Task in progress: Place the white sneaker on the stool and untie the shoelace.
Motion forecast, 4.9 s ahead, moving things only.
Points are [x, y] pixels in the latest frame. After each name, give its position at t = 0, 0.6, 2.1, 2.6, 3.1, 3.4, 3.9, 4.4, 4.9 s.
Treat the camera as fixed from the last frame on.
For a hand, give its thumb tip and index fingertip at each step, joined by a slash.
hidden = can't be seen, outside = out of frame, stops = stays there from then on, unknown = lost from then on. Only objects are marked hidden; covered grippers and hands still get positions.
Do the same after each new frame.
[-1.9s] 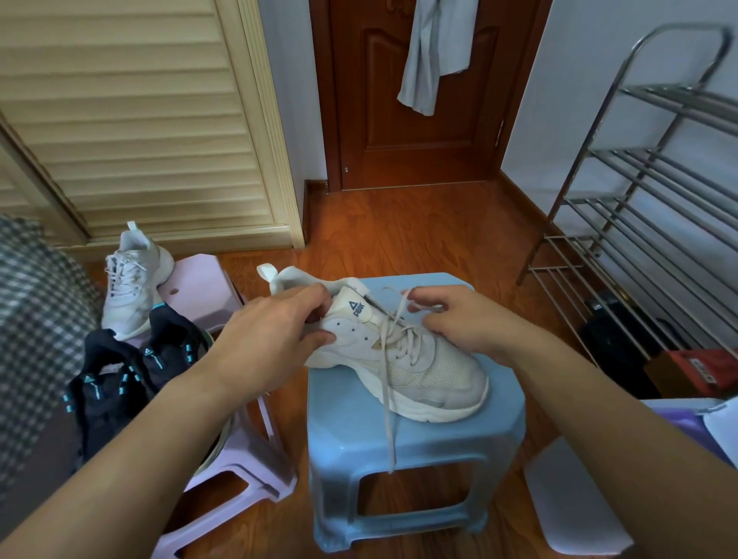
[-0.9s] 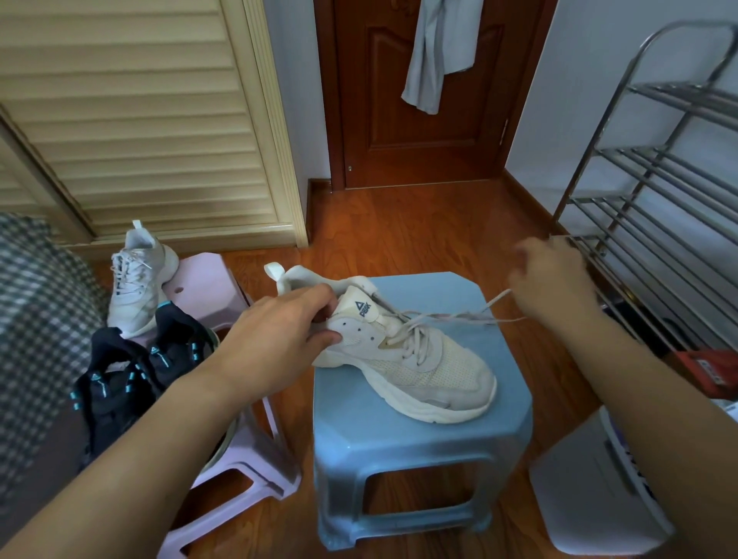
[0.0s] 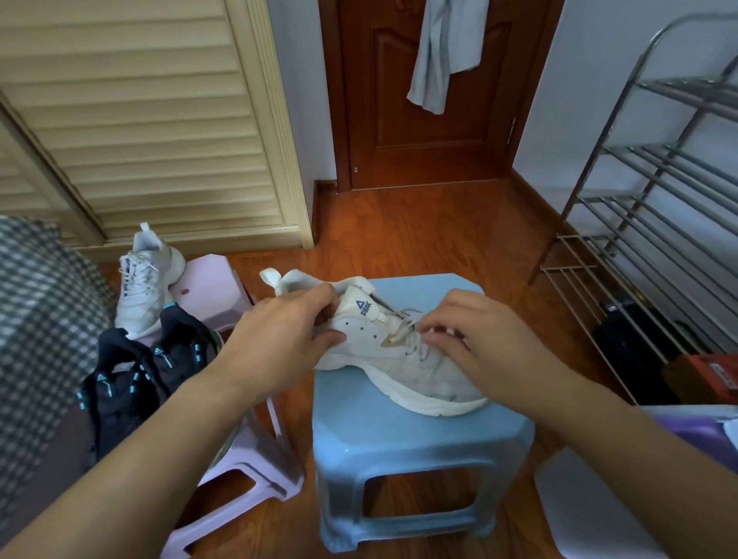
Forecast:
white sneaker: [390, 349] [412, 361] [389, 334] [387, 333] [386, 332] [385, 341] [389, 372] [390, 371] [398, 369]
white shoelace: [415, 337] [433, 351] [416, 334] [417, 326] [414, 383] [424, 365] [417, 357] [420, 362] [434, 379]
left hand: [346, 331]/[331, 317] [365, 333]/[349, 323] [351, 323]/[332, 316] [353, 323]/[334, 315] [355, 324]/[334, 317] [348, 334]/[329, 325] [332, 350]/[321, 336] [340, 345]/[326, 335] [357, 352]/[337, 344]
right hand: [428, 338]/[421, 336] [440, 350]/[429, 353] [408, 441]/[410, 448] [399, 383]/[400, 389] [389, 328]/[412, 346] [381, 481]/[412, 481] [469, 287]/[456, 291] [474, 290]/[473, 291] [414, 350]/[438, 367]

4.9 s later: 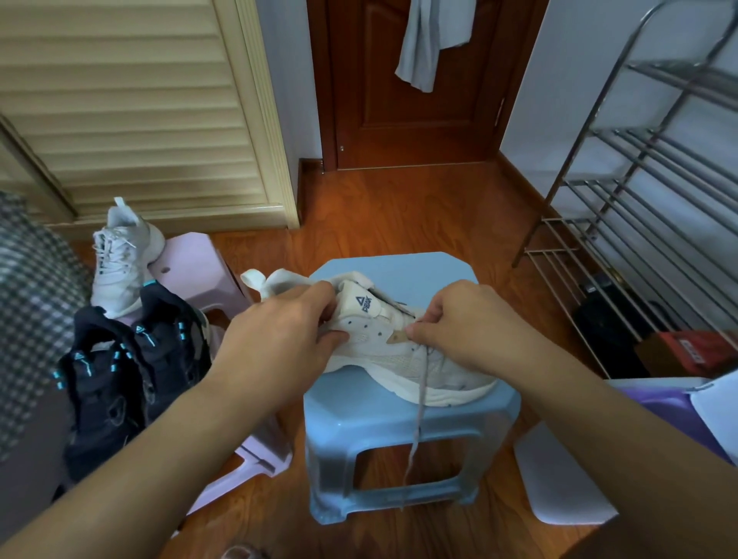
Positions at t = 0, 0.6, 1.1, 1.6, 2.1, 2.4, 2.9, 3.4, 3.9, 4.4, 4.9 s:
white sneaker: [387, 342] [391, 344] [390, 346] [391, 344] [393, 334] [393, 337] [391, 336] [392, 335] [386, 342] [362, 321] [360, 312]
white shoelace: [423, 352] [427, 340] [422, 340] [425, 340] [437, 323] [430, 330] [429, 317] [440, 299] [418, 332] [408, 312] [401, 310]
left hand: [347, 326]/[326, 317] [349, 322]/[329, 311] [348, 326]/[328, 316] [351, 328]/[328, 318] [357, 332]/[338, 321] [354, 333]/[334, 322] [352, 332]/[329, 323] [352, 334]/[329, 325] [344, 324]/[330, 314] [315, 312]/[309, 299] [319, 309]/[311, 298]
right hand: [403, 324]/[427, 340] [439, 329]/[464, 329] [419, 313]/[406, 312] [415, 304]/[420, 321] [489, 307]/[487, 315] [419, 303]/[404, 296] [474, 280]/[460, 269] [512, 255]/[514, 265] [415, 353]/[412, 344] [439, 304]/[435, 310] [405, 301]/[401, 309]

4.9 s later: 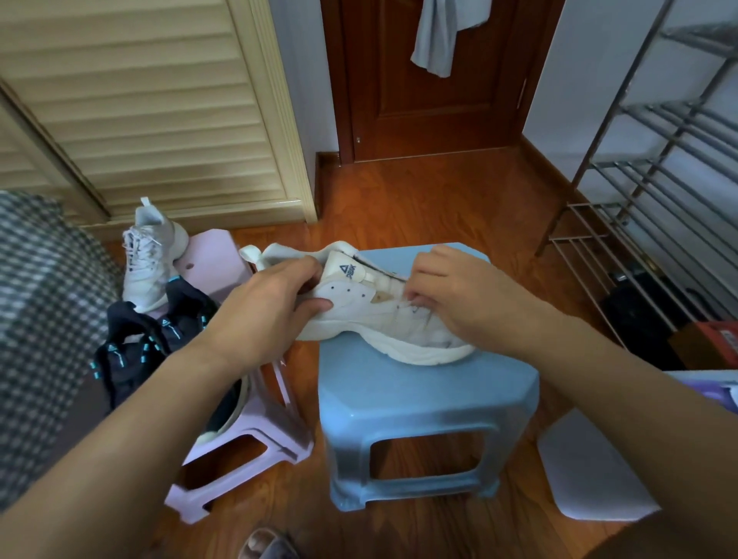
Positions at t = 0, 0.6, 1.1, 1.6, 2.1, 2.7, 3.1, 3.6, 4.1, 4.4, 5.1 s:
white sneaker: [371, 304] [373, 310] [372, 304] [375, 304] [380, 308] [377, 306] [378, 305] [375, 306] [324, 307] [324, 305] [330, 308]
white shoelace: [413, 302] [421, 298] [426, 292] [422, 284] [416, 296] [429, 330] [439, 330] [439, 332] [486, 298] [374, 296] [531, 307]
left hand: [330, 302]/[322, 291] [329, 297]/[316, 288] [334, 295]/[318, 288] [344, 302]/[322, 297] [346, 296]/[329, 284] [344, 299]/[326, 290] [346, 298]/[328, 291] [347, 301]/[328, 293] [272, 300]/[272, 288] [276, 308]/[276, 294] [280, 299]/[281, 289]
right hand: [417, 293]/[413, 301] [454, 290]/[456, 291] [455, 288]/[452, 290] [431, 314]/[433, 314] [469, 412]/[492, 398] [396, 398]/[440, 394] [404, 463]/[433, 468] [418, 287]/[435, 291] [638, 298]/[641, 299] [385, 345]/[376, 260] [659, 291]/[653, 323]

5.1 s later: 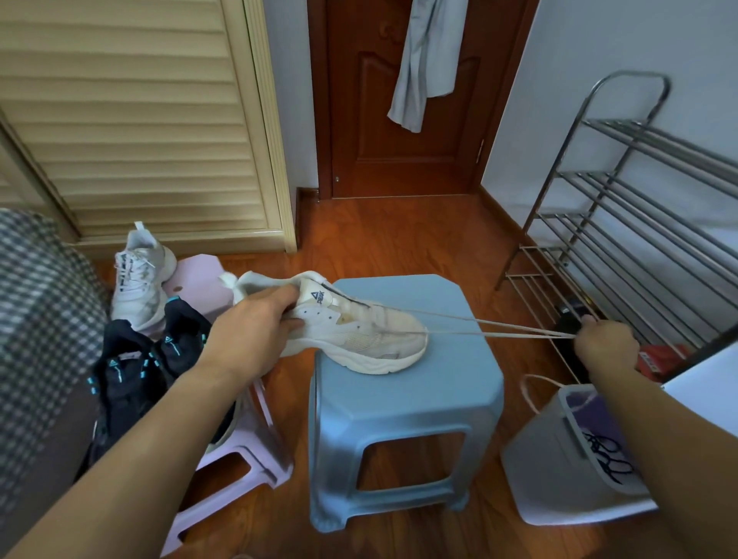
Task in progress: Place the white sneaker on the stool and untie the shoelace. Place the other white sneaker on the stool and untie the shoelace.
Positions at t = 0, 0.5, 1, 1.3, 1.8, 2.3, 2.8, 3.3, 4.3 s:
white sneaker: [338, 325] [342, 328] [341, 325] [372, 307] [420, 326] [420, 337] [334, 242] [234, 257] [239, 267]
white sneaker: [141, 280] [141, 280] [141, 280] [141, 280] [141, 280] [141, 280] [141, 280] [141, 280] [123, 265]
white shoelace: [496, 330] [383, 319] [503, 315] [618, 319] [676, 372] [635, 469] hidden hidden hidden
white shoelace: [134, 270] [134, 270] [134, 270] [134, 270] [134, 270] [134, 270] [134, 270] [134, 270] [106, 247]
left hand: [296, 316]/[297, 308] [304, 319]/[306, 306] [299, 321]/[293, 315] [360, 302]/[351, 299] [419, 335]/[415, 333] [377, 348]/[379, 306] [228, 298]/[206, 270] [123, 281]/[117, 280] [130, 261]/[105, 269]
right hand: [589, 317]/[586, 343] [389, 344]/[391, 304] [516, 310]/[519, 313] [648, 294]/[638, 307] [705, 371]/[691, 380] [462, 354]/[460, 285] [281, 246]/[303, 240] [187, 244]/[206, 247] [222, 277]/[229, 287]

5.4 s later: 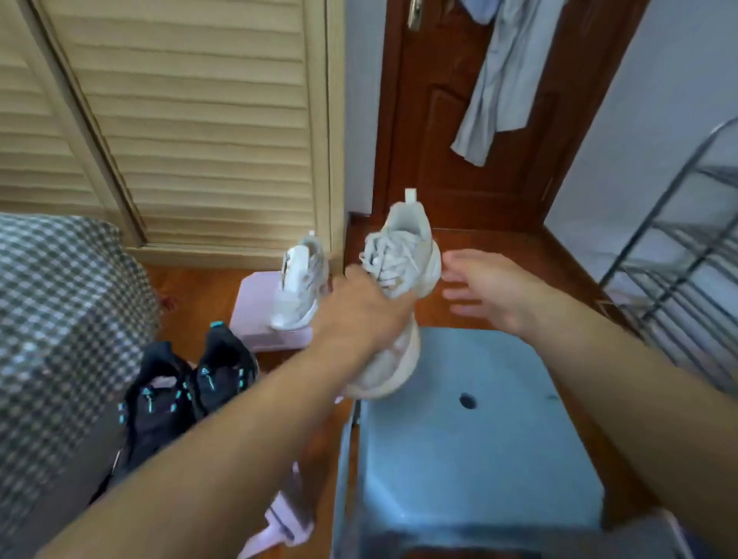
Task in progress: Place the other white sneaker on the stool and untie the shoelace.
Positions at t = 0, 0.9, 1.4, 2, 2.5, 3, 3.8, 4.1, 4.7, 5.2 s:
white sneaker: [392, 288] [511, 399] [500, 389] [497, 390] [480, 387] [471, 389] [474, 391] [469, 379] [486, 386] [496, 388]
white shoelace: [390, 258] [508, 348] [496, 349] [488, 353] [531, 352] [521, 422] [483, 389] [477, 377] [484, 366] [500, 370]
left hand: [414, 290]/[366, 285] [451, 362]/[449, 363] [472, 378]/[456, 364] [461, 377]/[455, 355] [529, 392]/[533, 393] [490, 550]/[493, 473] [444, 397]/[430, 376] [432, 393]/[421, 378] [412, 398]/[416, 391] [413, 401]/[417, 392]
right hand: [439, 254]/[434, 257] [552, 310]/[545, 311] [510, 359]/[505, 341] [616, 352]/[604, 321] [500, 346]/[491, 330] [489, 330]/[487, 347] [497, 346]/[508, 360] [521, 340]/[531, 355] [500, 341]/[501, 352] [533, 331]/[509, 312]

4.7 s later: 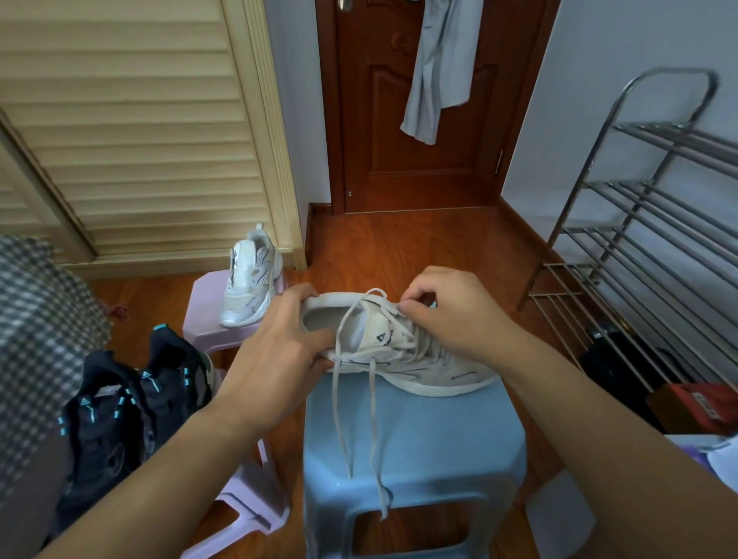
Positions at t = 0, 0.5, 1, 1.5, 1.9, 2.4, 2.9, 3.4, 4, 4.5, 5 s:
white sneaker: [394, 347] [403, 347] [398, 348] [399, 355] [402, 364] [403, 358] [389, 340] [383, 335] [385, 331] [383, 324] [385, 313]
white shoelace: [386, 328] [399, 330] [400, 327] [413, 324] [403, 338] [412, 335] [403, 315] [394, 310] [392, 313] [396, 302] [402, 287]
left hand: [328, 367]/[328, 359] [327, 369]/[328, 360] [328, 375]/[333, 366] [318, 383]/[328, 382] [320, 386]/[336, 381] [317, 381]/[347, 374] [326, 361]/[341, 358] [322, 361]/[333, 353] [336, 355]/[342, 351] [339, 343]/[339, 347] [334, 353]/[328, 339]
right hand: [400, 304]/[401, 314] [423, 290]/[404, 276] [455, 284]/[434, 281] [489, 276]/[481, 286] [394, 310]/[380, 311] [405, 305]/[381, 286] [413, 299]/[413, 306] [394, 324]/[400, 326] [381, 318]/[377, 329] [416, 294]/[408, 297] [461, 273]/[439, 269]

